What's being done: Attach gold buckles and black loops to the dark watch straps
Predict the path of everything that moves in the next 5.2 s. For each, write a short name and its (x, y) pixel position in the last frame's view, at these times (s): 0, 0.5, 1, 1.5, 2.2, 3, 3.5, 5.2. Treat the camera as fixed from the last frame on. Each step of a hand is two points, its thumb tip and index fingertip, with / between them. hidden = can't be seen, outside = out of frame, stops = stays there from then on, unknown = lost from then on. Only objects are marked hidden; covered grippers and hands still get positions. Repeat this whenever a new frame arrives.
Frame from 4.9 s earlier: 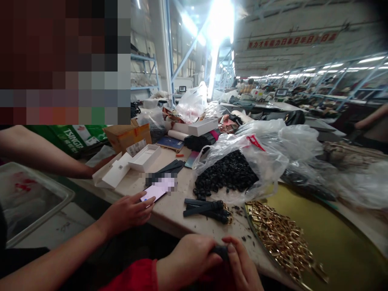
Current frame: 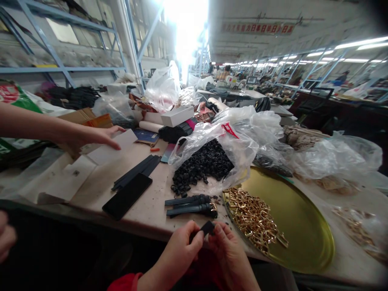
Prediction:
dark watch strap: (204, 230) (210, 264) (204, 233) (208, 223) (211, 247) (219, 207) (218, 218) outside
gold buckle: hidden hidden hidden hidden hidden (240, 196) hidden outside
left hand: (204, 234)/(202, 242) (204, 276)/(205, 283) (203, 242)/(201, 248) (206, 231)/(202, 240) (210, 259)/(206, 268) (221, 213)/(220, 214) (222, 227)/(220, 230) outside
right hand: (216, 228)/(214, 226) (215, 268)/(213, 258) (233, 230)/(231, 225) (232, 205)/(233, 201) (234, 203)/(234, 200) (243, 198)/(241, 202) (224, 230)/(217, 223) outside/(258, 287)

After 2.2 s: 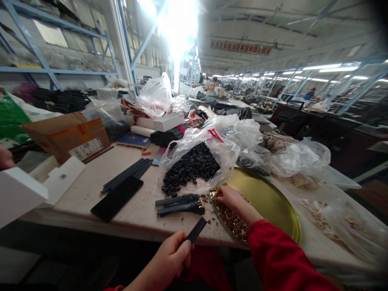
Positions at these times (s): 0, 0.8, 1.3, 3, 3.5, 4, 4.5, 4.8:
dark watch strap: (195, 232) (203, 199) (202, 208) (240, 257) (212, 248) (204, 232) (195, 227) (192, 225)
gold buckle: hidden (222, 191) hidden (227, 259) (203, 253) (197, 233) (190, 233) (187, 231)
left hand: (194, 241)/(191, 251) (204, 204)/(204, 206) (204, 215)/(203, 218) (234, 275)/(219, 280) (207, 258)/(200, 266) (202, 240)/(195, 248) (193, 231)/(188, 240) (189, 230)/(185, 240)
right hand: (218, 198)/(219, 196) (224, 192)/(223, 196) (207, 218)/(201, 213) (243, 271)/(230, 256) (211, 249)/(206, 249) (198, 241)/(199, 237) (195, 225)/(194, 233) (189, 226)/(190, 231)

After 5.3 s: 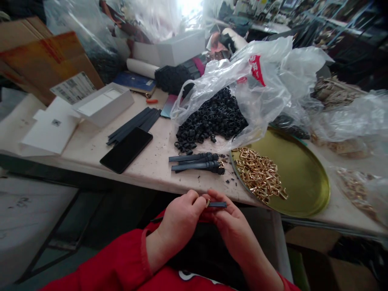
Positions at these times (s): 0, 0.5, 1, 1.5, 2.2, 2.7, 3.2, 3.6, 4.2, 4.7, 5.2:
dark watch strap: (215, 205) (214, 217) (213, 207) (213, 203) (217, 213) (216, 211) (222, 222) (204, 183) (200, 156) (200, 180) (161, 170)
gold buckle: (207, 203) (213, 218) (212, 206) (211, 204) (208, 219) (208, 216) (211, 225) hidden hidden hidden hidden
small black loop: hidden hidden hidden hidden hidden hidden hidden (223, 153) (207, 151) (192, 165) (178, 177)
left hand: (201, 205)/(200, 206) (212, 224)/(214, 217) (212, 214)/(213, 208) (210, 209)/(212, 207) (216, 225)/(211, 236) (213, 220)/(210, 230) (221, 229)/(207, 240) (207, 188)/(206, 192) (197, 159)/(197, 169) (200, 183)/(197, 191) (162, 173)/(165, 180)
right hand: (212, 207)/(210, 193) (226, 207)/(222, 194) (226, 196)/(221, 189) (227, 195)/(221, 185) (214, 218)/(212, 217) (219, 211)/(212, 216) (217, 225)/(219, 226) (222, 154)/(220, 161) (204, 149)/(204, 158) (211, 172)/(206, 172) (182, 181)/(180, 179)

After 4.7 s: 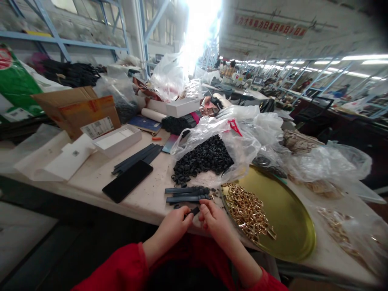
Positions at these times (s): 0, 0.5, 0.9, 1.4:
dark watch strap: (193, 212) (160, 200) (168, 209) (180, 234)
small black loop: (187, 197) (174, 208) (175, 204) (184, 232)
left hand: (193, 214)/(190, 223) (161, 203)/(163, 210) (167, 211)/(166, 220) (179, 239)/(184, 243)
right hand: (202, 204)/(198, 204) (177, 212)/(175, 210) (176, 206)/(175, 208) (186, 230)/(186, 227)

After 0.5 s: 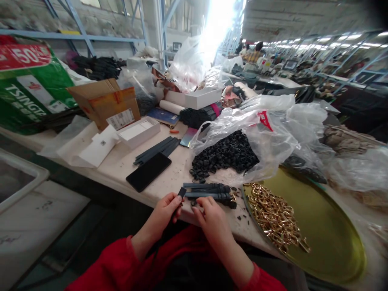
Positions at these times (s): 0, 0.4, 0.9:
dark watch strap: (181, 195) (188, 204) (202, 232)
small black loop: (194, 204) (195, 199) (206, 230)
left hand: (183, 198)/(183, 204) (188, 206)/(187, 215) (202, 238)/(207, 242)
right hand: (198, 208)/(195, 206) (197, 202)/(196, 204) (209, 229)/(208, 225)

